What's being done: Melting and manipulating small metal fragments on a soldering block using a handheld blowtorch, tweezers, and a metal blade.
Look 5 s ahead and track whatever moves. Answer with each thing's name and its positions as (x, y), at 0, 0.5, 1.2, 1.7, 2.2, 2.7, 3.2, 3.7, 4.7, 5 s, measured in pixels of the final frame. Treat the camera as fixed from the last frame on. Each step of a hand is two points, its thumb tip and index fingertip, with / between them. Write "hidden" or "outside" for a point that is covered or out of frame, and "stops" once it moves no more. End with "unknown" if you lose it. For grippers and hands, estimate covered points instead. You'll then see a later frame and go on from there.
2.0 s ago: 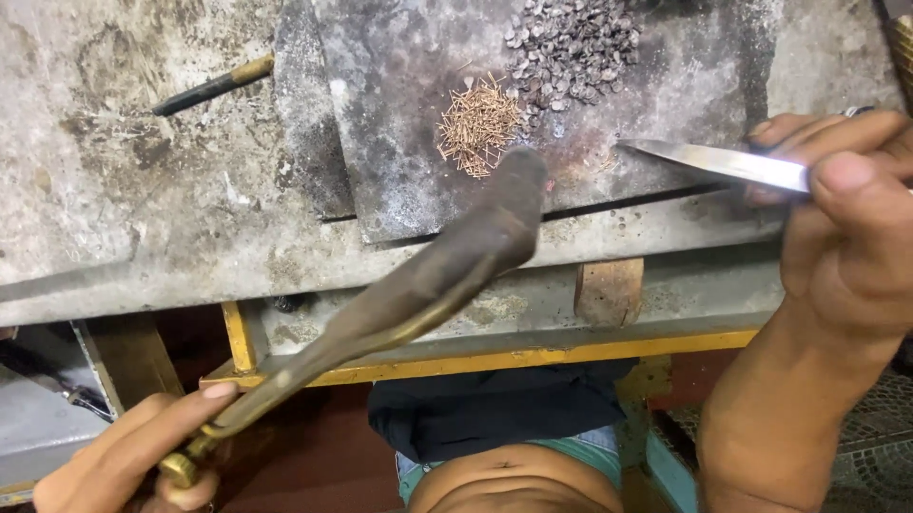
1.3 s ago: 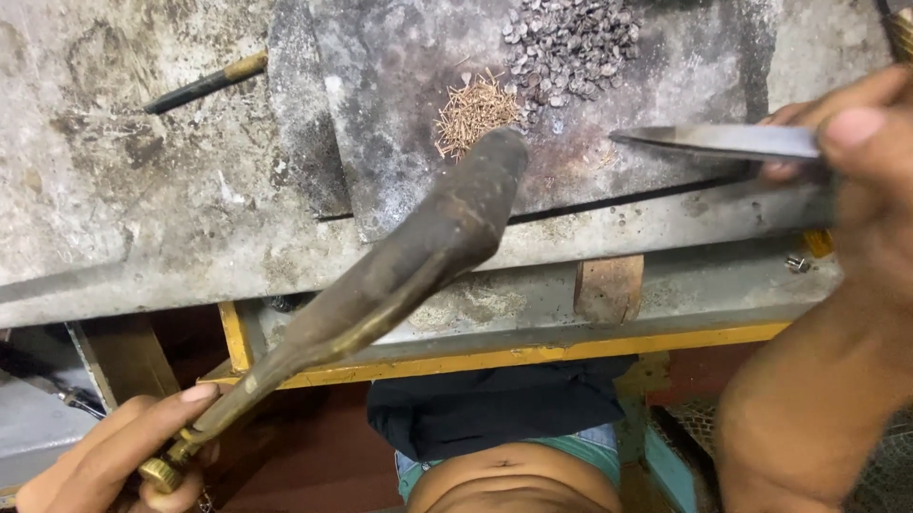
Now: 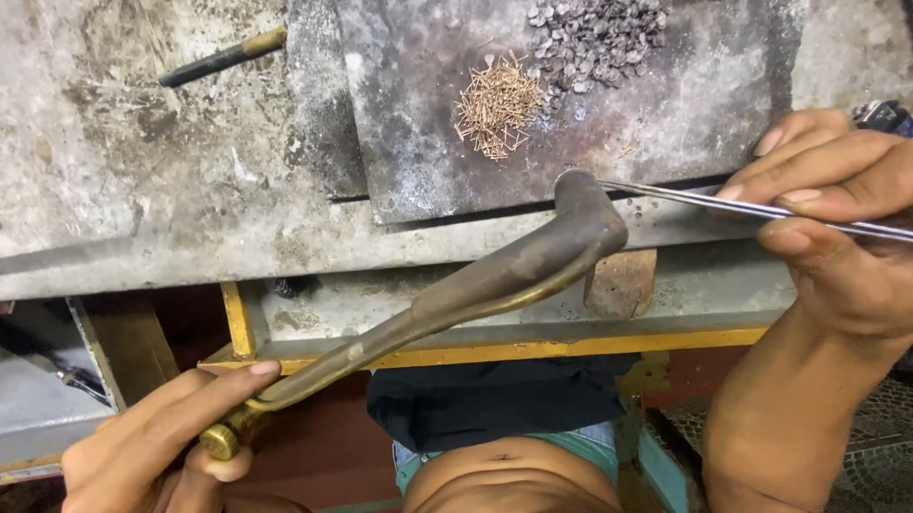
brass handheld blowtorch: (439, 308) (442, 304) (438, 303) (444, 300) (442, 299) (438, 299) (433, 303) (408, 306) (348, 271) (318, 261)
long steel tweezers: (770, 212) (756, 206) (757, 206) (757, 211) (756, 213) (757, 208) (755, 208) (755, 210) (845, 180) outside
left hand: (231, 393)/(271, 366) (235, 398)/(270, 360) (227, 398)/(268, 366) (247, 412)/(277, 360) (253, 403)/(278, 355) (241, 400)/(272, 358) (226, 402)/(268, 363) (213, 411)/(247, 360) (181, 425)/(213, 359) (198, 437)/(209, 348)
right hand: (771, 228)/(798, 209) (776, 227)/(791, 210) (784, 217)/(782, 219) (785, 219)/(775, 227) (780, 223)/(780, 214) (777, 227)/(779, 212) (782, 224)/(786, 215) (776, 227)/(784, 220) (840, 192)/(881, 169) outside

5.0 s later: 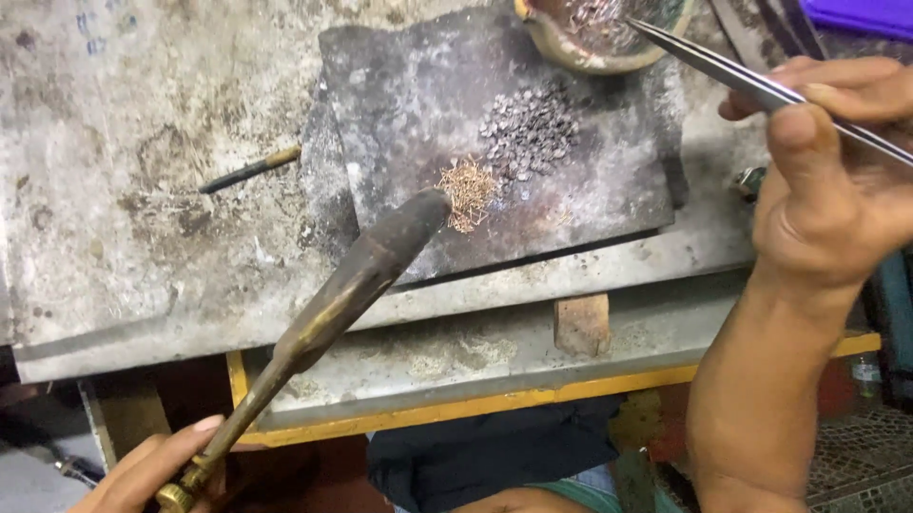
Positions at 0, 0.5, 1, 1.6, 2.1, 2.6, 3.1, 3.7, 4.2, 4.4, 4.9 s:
brass handheld blowtorch: (317, 328) (232, 356) (173, 372) (299, 318) (325, 329) (337, 333) (395, 349) (399, 349) (391, 351) (385, 350) (380, 354)
long steel tweezers: (778, 94) (709, 118) (610, 197) (693, 245) (706, 256) (690, 249) (694, 264) (694, 272) (687, 275) stops
small gray metal fragment: hidden hidden hidden hidden hidden (519, 195) (516, 223) stops
left hand: (204, 505)/(218, 416) (196, 481)/(204, 421) (194, 483)/(203, 422) (207, 478)/(220, 419) (219, 488)/(227, 415) (219, 492)/(230, 417) (247, 480)/(279, 420) (242, 474)/(281, 416) (229, 471)/(274, 420) (215, 477)/(269, 423) (223, 484)/(265, 425)
right hand: (792, 118)/(817, 102) (671, 107)/(705, 103) (588, 218)/(612, 188) (634, 244)/(673, 234) (651, 252)/(680, 242) (633, 247)/(666, 237) (639, 268)/(671, 251) (635, 279)/(673, 265) (620, 281)/(664, 265) stops

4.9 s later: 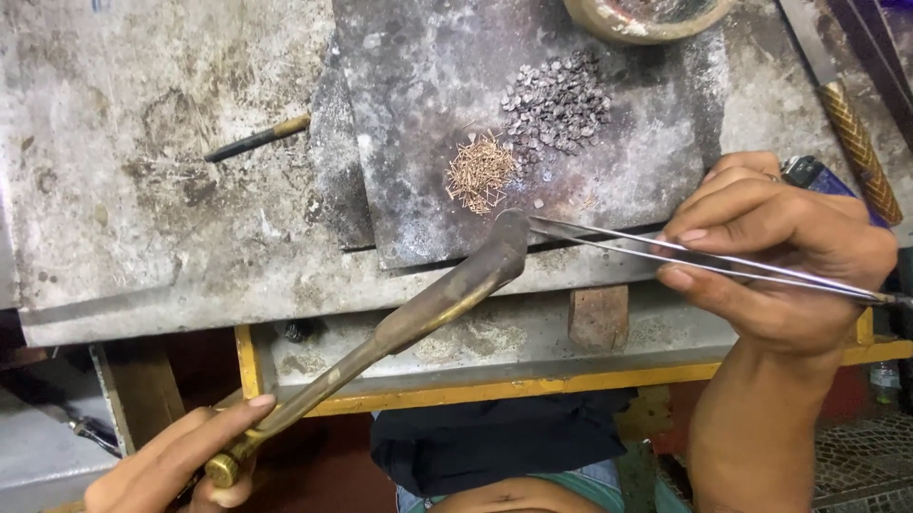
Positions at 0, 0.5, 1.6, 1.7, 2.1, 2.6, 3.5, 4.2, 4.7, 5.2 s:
brass handheld blowtorch: (389, 332) (398, 332) (354, 312) (357, 309) (358, 312) (382, 325) (421, 329) stops
long steel tweezers: (720, 264) (711, 253) (752, 213) (751, 209) (751, 164) (776, 184) (698, 242) (687, 238) stops
left hand: (227, 453)/(270, 398) (230, 436)/(271, 393) (210, 425)/(246, 380) (211, 424)/(248, 381) (214, 429)/(252, 381) (224, 441)/(259, 388) (251, 416)/(279, 385) (239, 421)/(273, 393) (232, 436)/(269, 395) (236, 424)/(273, 391)
right hand: (656, 263)/(703, 249) (662, 251)/(701, 240) (769, 195)/(806, 205) (768, 193)/(804, 201) (755, 128)/(809, 147) (795, 183)/(788, 193) (687, 250)/(725, 235) (696, 256)/(719, 241) stops

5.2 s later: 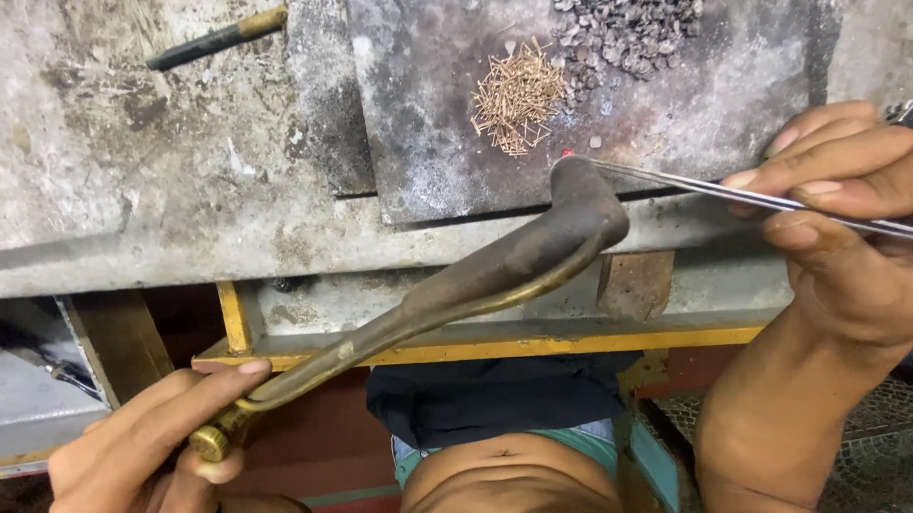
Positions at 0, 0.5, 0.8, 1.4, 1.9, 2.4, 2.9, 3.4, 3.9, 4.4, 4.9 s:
brass handheld blowtorch: (432, 302) (432, 302) (422, 303) (433, 296) (434, 295) (424, 295) (383, 293) (368, 297) (333, 265) (317, 267) (364, 275)
long steel tweezers: (763, 200) (760, 202) (764, 206) (762, 201) (762, 202) (764, 202) (757, 203) (759, 203) (851, 130) outside (824, 226)
left hand: (211, 405)/(256, 365) (208, 400)/(258, 366) (205, 423)/(244, 366) (223, 407)/(259, 362) (224, 411)/(262, 362) (211, 413)/(251, 359) (189, 423)/(227, 358) (183, 430)/(216, 362) (168, 436)/(196, 366) (165, 441)/(197, 359) (197, 420)/(230, 356)
right hand: (781, 222)/(812, 198) (784, 226)/(813, 202) (785, 221)/(811, 201) (786, 228)/(812, 202) (781, 227)/(810, 203) (787, 227)/(820, 204) (782, 227)/(822, 206) (778, 229)/(821, 209) outside outside (752, 223)/(827, 209)

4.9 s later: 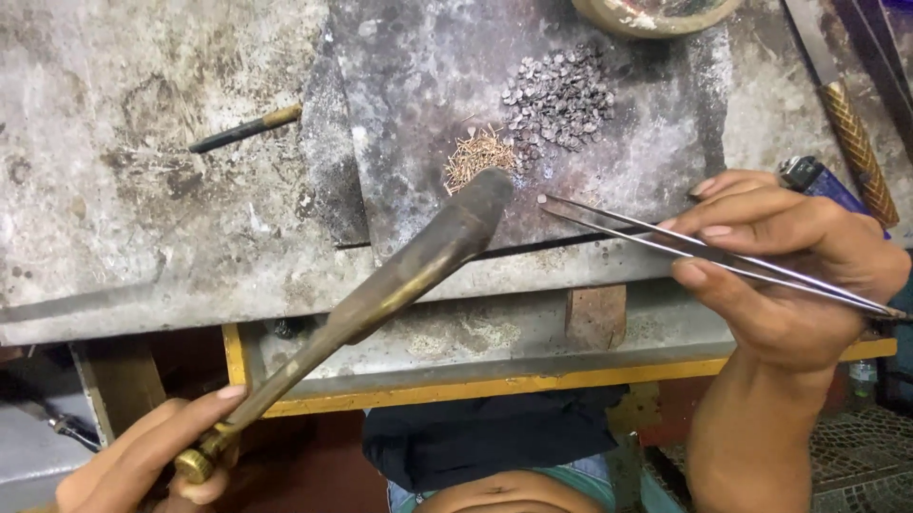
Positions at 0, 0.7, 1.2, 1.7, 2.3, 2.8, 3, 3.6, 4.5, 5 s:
brass handheld blowtorch: (359, 313) (426, 326) (429, 323) (394, 327) (398, 327) (411, 331) (420, 334) (389, 334) (378, 336) (380, 334)
long steel tweezers: (720, 256) (724, 263) (709, 258) (704, 261) (708, 257) (703, 255) (703, 255) (744, 219) (739, 220) (736, 219)
left hand: (211, 444)/(242, 386) (249, 422)/(284, 385) (254, 427)/(283, 382) (217, 436)/(250, 385) (220, 430)/(253, 387) (215, 433)/(266, 383) (237, 426)/(279, 389) (199, 458)/(254, 385) (203, 452)/(244, 390) (206, 451)/(246, 392)
right hand: (669, 257)/(720, 243) (676, 269)/(722, 252) (686, 267)/(731, 248) (682, 272)/(722, 249) (685, 265)/(728, 246) (679, 262)/(715, 246) (680, 265)/(712, 246) (789, 227)/(758, 244) (773, 221)/(776, 238) (769, 221)/(767, 238)

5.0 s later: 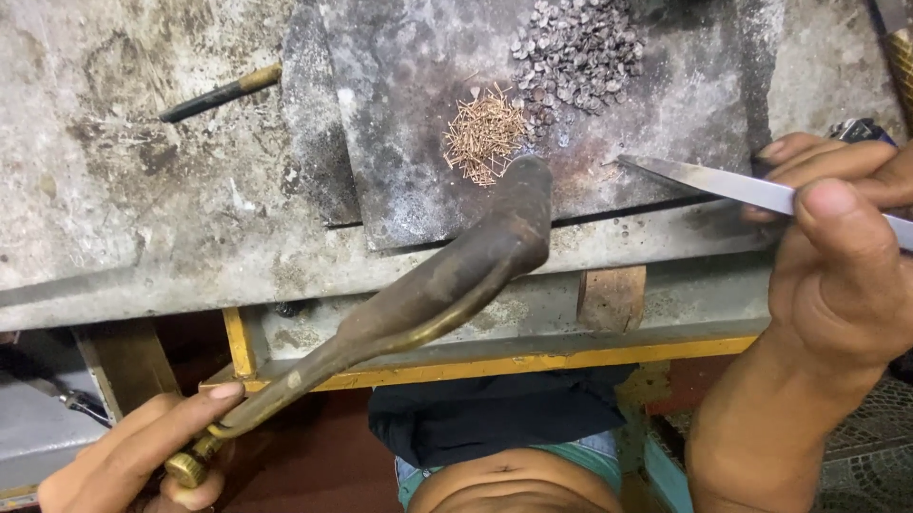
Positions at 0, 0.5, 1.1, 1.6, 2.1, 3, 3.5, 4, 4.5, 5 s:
brass handheld blowtorch: (378, 321) (397, 329) (427, 326) (420, 329) (422, 328) (429, 323) (429, 323) (428, 323) (418, 326) (396, 323)
long steel tweezers: (775, 197) (750, 226) (739, 236) (738, 232) (734, 231) (728, 230) stops
left hand: (197, 445)/(236, 385) (201, 457)/(246, 387) (228, 435)/(266, 383) (222, 444)/(257, 387) (230, 448)/(260, 389) (234, 430)/(269, 381) (232, 421)/(267, 380) (236, 418)/(271, 379) (222, 428)/(260, 383) (202, 440)/(247, 380)
right hand: (815, 200)/(810, 219) (754, 233)/(805, 225) (744, 252)/(783, 233) (742, 247)/(767, 225) (737, 244)/(768, 227) (734, 245)/(764, 230) (732, 248)/(756, 232) stops

